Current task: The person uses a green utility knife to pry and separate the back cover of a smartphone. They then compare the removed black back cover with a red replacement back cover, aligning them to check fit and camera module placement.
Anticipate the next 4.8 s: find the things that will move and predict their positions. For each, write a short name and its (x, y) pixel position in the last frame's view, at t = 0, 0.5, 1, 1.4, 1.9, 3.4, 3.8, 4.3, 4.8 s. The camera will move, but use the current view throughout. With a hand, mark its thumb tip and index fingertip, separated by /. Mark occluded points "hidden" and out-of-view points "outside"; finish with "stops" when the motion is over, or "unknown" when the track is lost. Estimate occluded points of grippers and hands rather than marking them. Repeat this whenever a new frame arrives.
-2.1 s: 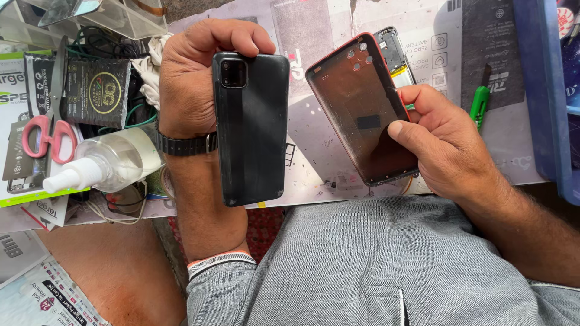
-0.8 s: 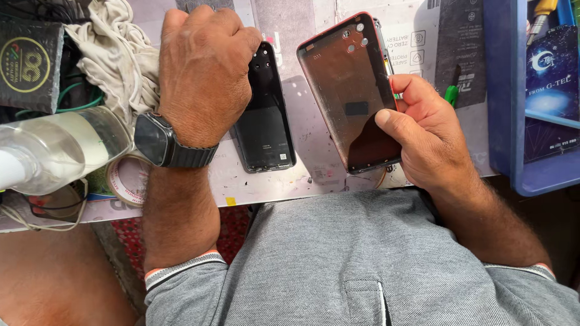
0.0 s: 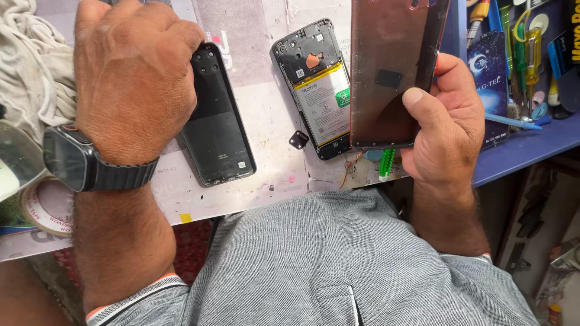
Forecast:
red phone back cover: (394, 68) (395, 74) (390, 72) (325, 98) (332, 87) (336, 82) (339, 78) (339, 80) (334, 82)
left hand: (169, 56)/(193, 45) (166, 63)/(187, 49) (232, 51)/(270, 44) (270, 60)/(257, 5) (265, 59)/(259, 17) (247, 48)/(235, 17) (241, 42)/(232, 20) stops
right hand: (412, 93)/(415, 66) (413, 101)/(414, 74) (407, 101)/(407, 75) (363, 118)/(354, 88) (366, 116)/(359, 84) (323, 137)/(362, 74) (325, 133)/(367, 71) (325, 134)/(369, 72) (323, 137)/(366, 73)

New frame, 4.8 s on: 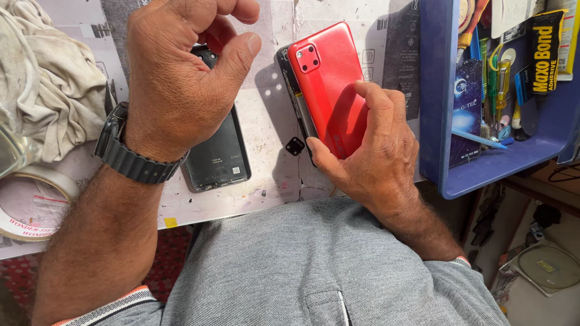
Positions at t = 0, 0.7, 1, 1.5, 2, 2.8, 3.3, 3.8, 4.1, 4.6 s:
red phone back cover: (331, 91) (351, 85) (333, 106) (313, 121) (278, 121) (278, 130) (275, 136) (276, 138) stops
left hand: (246, 41)/(246, 20) (246, 74)/(286, 64) (281, 74)/(282, 25) (276, 74)/(288, 42) (272, 65)/(281, 37) (272, 67)/(279, 39) (272, 74)/(281, 37) (270, 79)/(272, 28) (270, 74)/(275, 32) (271, 76)/(275, 34)
right hand: (316, 143)/(363, 84) (328, 136)/(378, 79) (339, 168)/(348, 97) (363, 143)/(287, 107) (312, 124)/(326, 84) (287, 84)/(294, 69) (291, 90)/(307, 63) (297, 102)/(307, 54) (298, 108)/(303, 42) (299, 106)/(299, 45)

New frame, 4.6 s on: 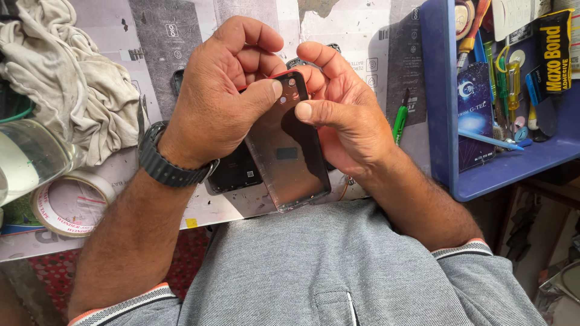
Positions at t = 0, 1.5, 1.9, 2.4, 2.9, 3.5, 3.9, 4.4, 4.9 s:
green utility knife: (400, 124) (392, 188) (352, 148) (341, 138) (345, 133) (363, 116) stops
left hand: (277, 82)/(279, 44) (271, 80)/(284, 61) (276, 78)/(283, 62) (269, 77)/(280, 61) (269, 75)/(280, 59) (267, 76)/(281, 60) (266, 74)/(280, 59) (283, 86)/(285, 63) (283, 86)/(284, 65)
right hand: (302, 107)/(302, 53) (345, 163)/(357, 141) (323, 132)/(329, 118) (311, 131)/(328, 107) (317, 120)/(328, 105) (336, 113)/(341, 98) stops

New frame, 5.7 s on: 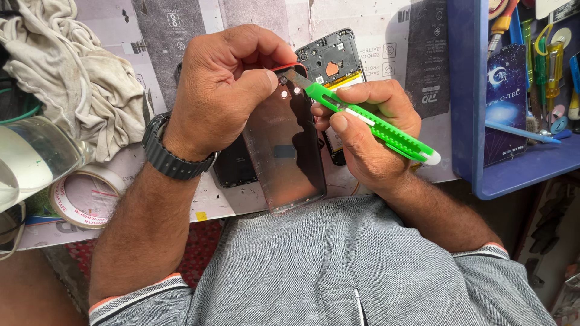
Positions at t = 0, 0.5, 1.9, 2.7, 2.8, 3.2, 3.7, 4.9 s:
green utility knife: (368, 120) (363, 122) (359, 120) (360, 116) (361, 117) (359, 119) (358, 120) (367, 109)
left hand: (269, 77)/(291, 61) (288, 82)/(289, 64) (284, 83)/(291, 71) (279, 79)/(288, 70) (275, 77)/(288, 70) (282, 80)/(287, 75) (282, 81)/(287, 73) (267, 77)/(288, 70)
right hand: (341, 117)/(347, 101) (333, 119)/(342, 100) (312, 126)/(335, 96) (315, 121)/(338, 93) (316, 121)/(339, 93) (314, 122)/(338, 94) (313, 121)/(338, 96) (317, 115)/(341, 82)

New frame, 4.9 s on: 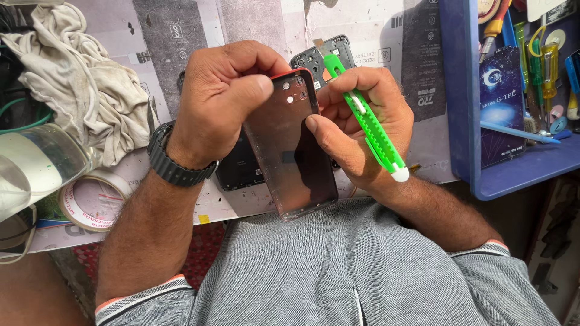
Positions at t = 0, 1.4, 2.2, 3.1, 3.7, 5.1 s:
black phone back cover: (238, 164) (238, 164) (238, 164) (238, 164) (238, 164) (272, 144)
red phone back cover: (290, 145) (368, 88) (340, 93) (337, 95) (338, 96) (351, 111)
green utility knife: (362, 113) (423, 87) stops
left hand: (264, 85)/(285, 77) (265, 62)/(250, 28) (243, 35)/(232, 22) (226, 22)/(221, 23) (211, 12)/(205, 41) (277, 129)/(242, 46)
right hand: (313, 120)/(335, 88) (378, 165)/(375, 102) (329, 151)/(365, 93) (329, 150)/(364, 94) (329, 149)/(366, 94) (339, 163)/(381, 112)

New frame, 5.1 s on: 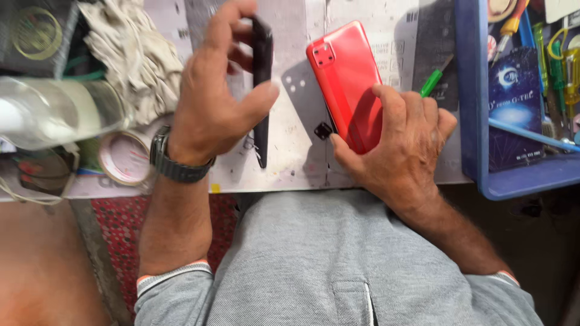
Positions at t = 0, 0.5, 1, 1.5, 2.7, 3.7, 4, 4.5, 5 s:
black phone back cover: (261, 91) (271, 81) (259, 69) (256, 62) (255, 59) (255, 56) (258, 56) (258, 56) (246, 60)
red phone back cover: (349, 87) (354, 79) (350, 69) (347, 66) (357, 68) (369, 63) (366, 65) stops
left hand: (272, 88)/(248, 8) (244, 55)/(297, 15) (230, 44)/(284, 2) (226, 40)/outside (224, 40)/outside (224, 40)/outside (230, 39)/outside (228, 41)/outside (223, 33)/outside
right hand: (336, 140)/(376, 87) (339, 135)/(378, 77) (334, 126)/(375, 67) (333, 125)/(377, 65) (343, 124)/(387, 67) (350, 118)/(399, 66) (347, 118)/(391, 61) stops

